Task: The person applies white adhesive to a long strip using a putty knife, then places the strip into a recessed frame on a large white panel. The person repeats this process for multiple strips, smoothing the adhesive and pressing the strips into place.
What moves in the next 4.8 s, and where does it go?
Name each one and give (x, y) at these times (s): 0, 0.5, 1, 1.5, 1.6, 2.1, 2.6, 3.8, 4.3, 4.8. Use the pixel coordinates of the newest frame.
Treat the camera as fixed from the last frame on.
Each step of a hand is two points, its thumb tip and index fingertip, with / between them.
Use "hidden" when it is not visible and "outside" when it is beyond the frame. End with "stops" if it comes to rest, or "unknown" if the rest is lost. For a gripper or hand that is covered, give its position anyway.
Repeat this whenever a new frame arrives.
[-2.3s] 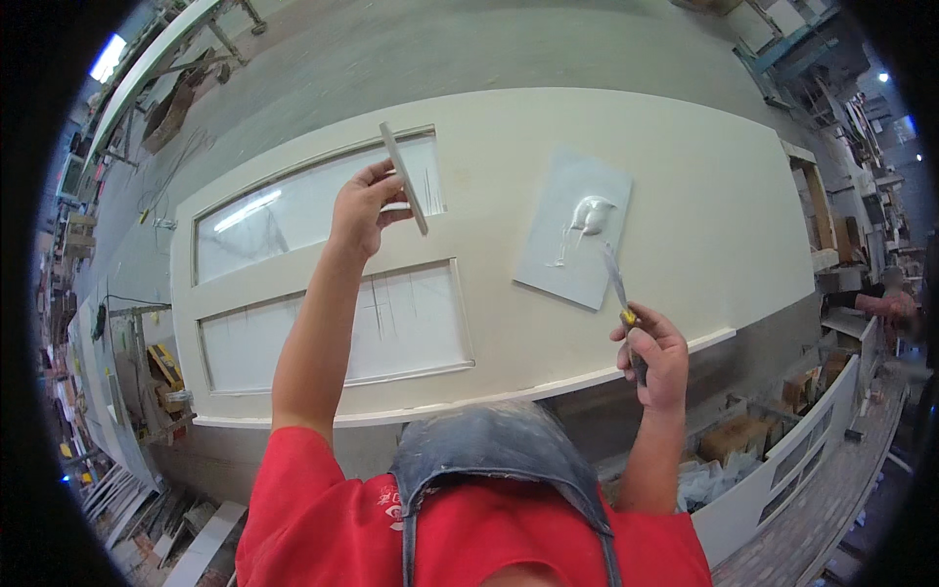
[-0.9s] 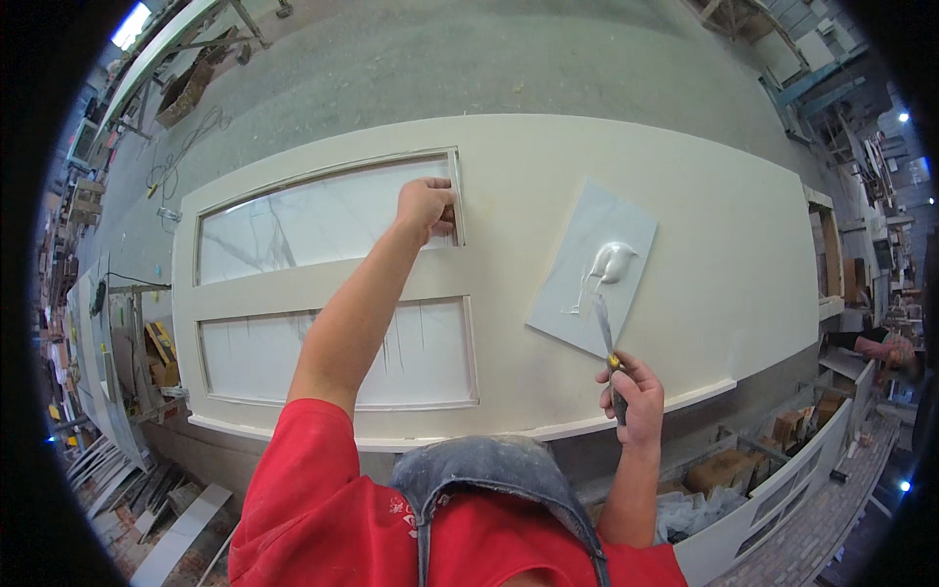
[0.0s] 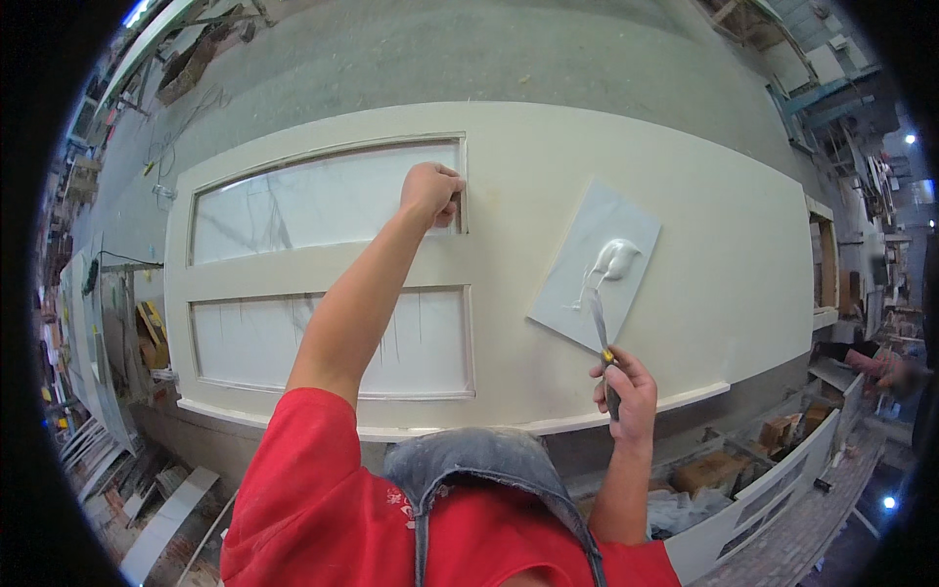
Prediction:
putty knife with black and yellow handle: (606, 349) (613, 354) (650, 344) (625, 301) (623, 310) (616, 298) (214, 209) (198, 309) (425, 338) (366, 373)
short cream trim strip: hidden hidden hidden hidden hidden (187, 235) (187, 235) (227, 334) (302, 318) (346, 291)
left hand: (462, 183)/(459, 184) (457, 192)/(451, 168) (457, 197)/(451, 168) (282, 335)/(270, 312) (266, 385)/(253, 368) (213, 363)/(207, 352) (185, 313)/(183, 301) (200, 355)/(204, 347) (277, 375)/(283, 357) (290, 382)/(280, 305)
right hand: (610, 369)/(606, 347) (617, 372)/(614, 350) (650, 369)/(661, 348) (631, 327)/(634, 312) (629, 336)/(630, 324) (590, 336)/(599, 313) (208, 242)/(221, 235) (217, 364)/(222, 346) (414, 386)/(412, 362) (395, 420)/(369, 370)

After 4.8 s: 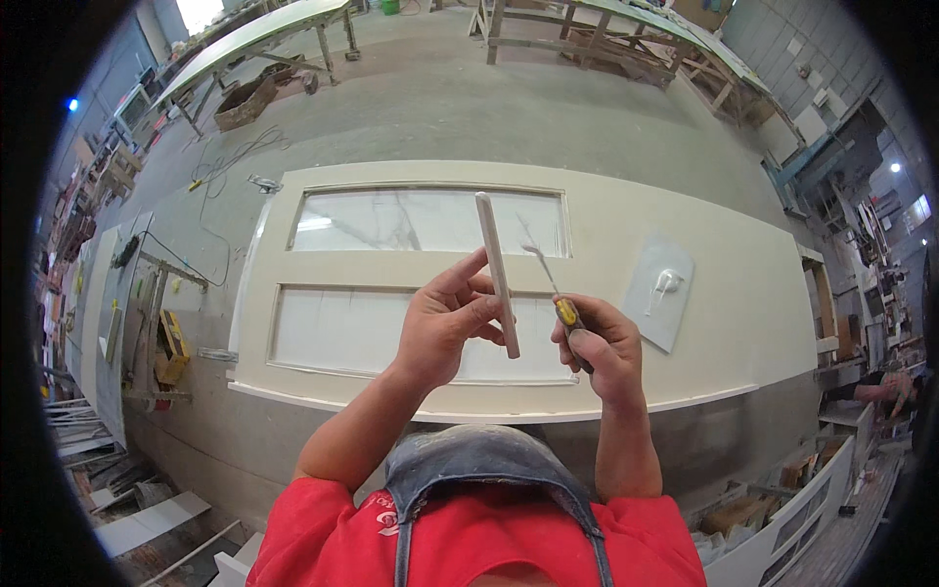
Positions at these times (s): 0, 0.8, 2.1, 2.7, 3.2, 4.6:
putty knife with black and yellow handle: (559, 298) (533, 267) (500, 296) (465, 310) (513, 314) (642, 333)
short cream trim strip: (497, 274) (477, 270) (441, 244) (398, 215) (403, 227) (435, 261)
left hand: (496, 300)/(492, 245) (446, 297)/(454, 247) (416, 267)/(419, 211) (384, 248)/(383, 195) (389, 240)/(396, 199) (445, 262)/(469, 249)
right hand: (578, 335)/(558, 299) (577, 306)/(548, 267) (522, 330)/(523, 292) (494, 346)/(488, 303) (538, 347)/(539, 308) (640, 360)/(653, 343)

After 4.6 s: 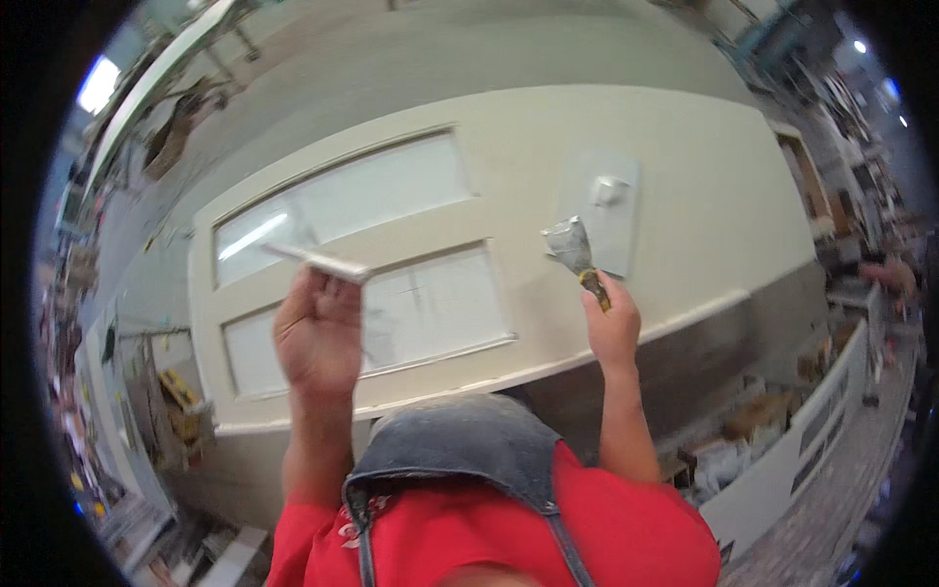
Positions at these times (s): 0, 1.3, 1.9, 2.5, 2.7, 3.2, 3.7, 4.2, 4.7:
putty knife with black and yellow handle: (581, 264) (599, 287) stops
short cream trim strip: (317, 261) (213, 308) (213, 260) stops
left hand: (297, 276)/(314, 253) (237, 321)/(238, 307) (206, 347)/(209, 343) (208, 341)/(212, 338) stops
right hand: (588, 295)/(601, 271) (248, 285)/(243, 288) (226, 242)/(230, 243) (229, 242)/(234, 242) (229, 241)/(234, 241) (229, 241)/(233, 240) (230, 242)/(234, 241) (229, 248)/(237, 244) (231, 251)/(237, 243)

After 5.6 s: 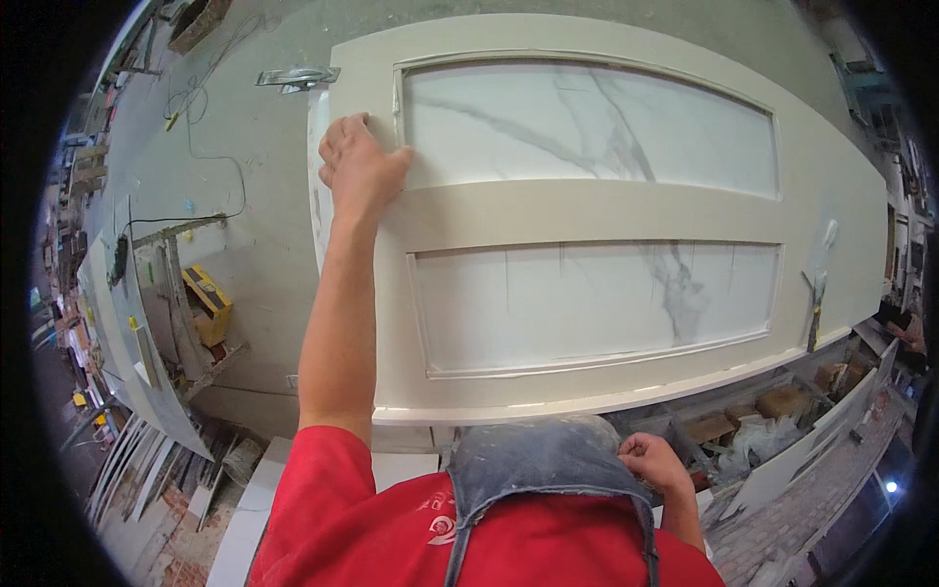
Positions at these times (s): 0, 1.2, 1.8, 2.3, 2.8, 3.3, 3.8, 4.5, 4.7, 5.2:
putty knife with black and yellow handle: (814, 308) (814, 308) (820, 316) (830, 299) (824, 311) (825, 308) (835, 240) (827, 267) (841, 266) (850, 281)
left hand: (404, 153)/(360, 119) (372, 150)/(348, 120) (427, 179)/(374, 145) (657, 366)/(638, 337) (780, 285)/(788, 259) (780, 290)/(782, 261) (775, 289)/(779, 260) (774, 291)/(778, 259) (776, 289)/(777, 258) (786, 286)/(787, 257)
right hand: (615, 459)/(622, 455) (624, 443)/(622, 439) (801, 346)/(807, 337) (822, 323)/(827, 300) (819, 330)/(818, 312) (820, 323)/(815, 310) (838, 255)/(832, 241) (828, 286)/(825, 272) (843, 284)/(838, 271) (852, 295)/(847, 282)

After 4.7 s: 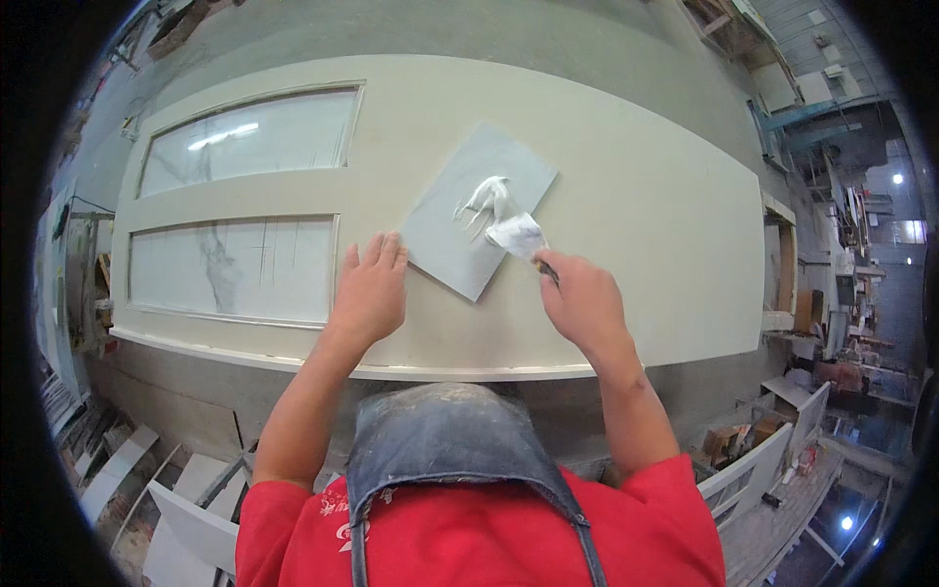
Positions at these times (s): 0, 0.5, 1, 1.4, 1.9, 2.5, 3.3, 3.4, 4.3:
putty knife with black and yellow handle: (530, 247) (505, 255) (379, 221) (372, 220) (383, 200) (373, 256) (363, 284) (352, 306) (373, 330)
left hand: (393, 287)/(398, 249) (383, 277)/(380, 237) (349, 294)/(342, 260) (348, 297)/(339, 263) (345, 295)/(334, 260) (322, 297)/(321, 267) (328, 287)/(334, 254) (326, 286)/(335, 253) (289, 312)/(292, 284)
right hand: (550, 279)/(543, 261) (538, 285)/(529, 265) (428, 227)/(397, 214) (418, 219)/(388, 211) (422, 205)/(406, 193) (410, 264)/(411, 256) (412, 302)/(396, 287) (406, 323)/(388, 309) (429, 355)/(412, 337)

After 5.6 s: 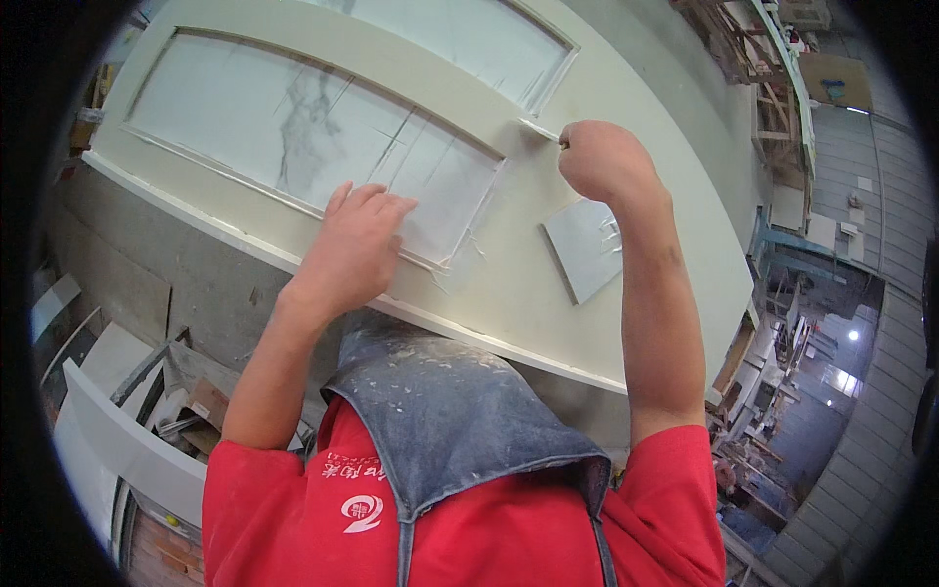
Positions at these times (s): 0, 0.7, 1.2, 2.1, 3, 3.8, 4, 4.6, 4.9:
putty knife with black and yellow handle: (547, 134) (494, 234) (448, 296) (584, 283) (474, 309) (410, 272) (389, 262) (421, 327) (438, 320)
left hand: (387, 241)/(408, 202) (359, 240)/(378, 199) (309, 298)/(317, 255) (236, 218)/(249, 171) (261, 256)/(258, 206) (226, 209)/(227, 152) (217, 214)/(236, 157) (234, 254)/(276, 186) (235, 254)/(275, 187)
right hand: (584, 165)/(577, 165) (547, 250)/(554, 257) (503, 316)/(512, 321) (576, 319)/(587, 296) (494, 333)/(489, 315) (424, 311)/(422, 276) (386, 307)/(401, 275) (405, 369)/(430, 341) (432, 370)/(459, 342)

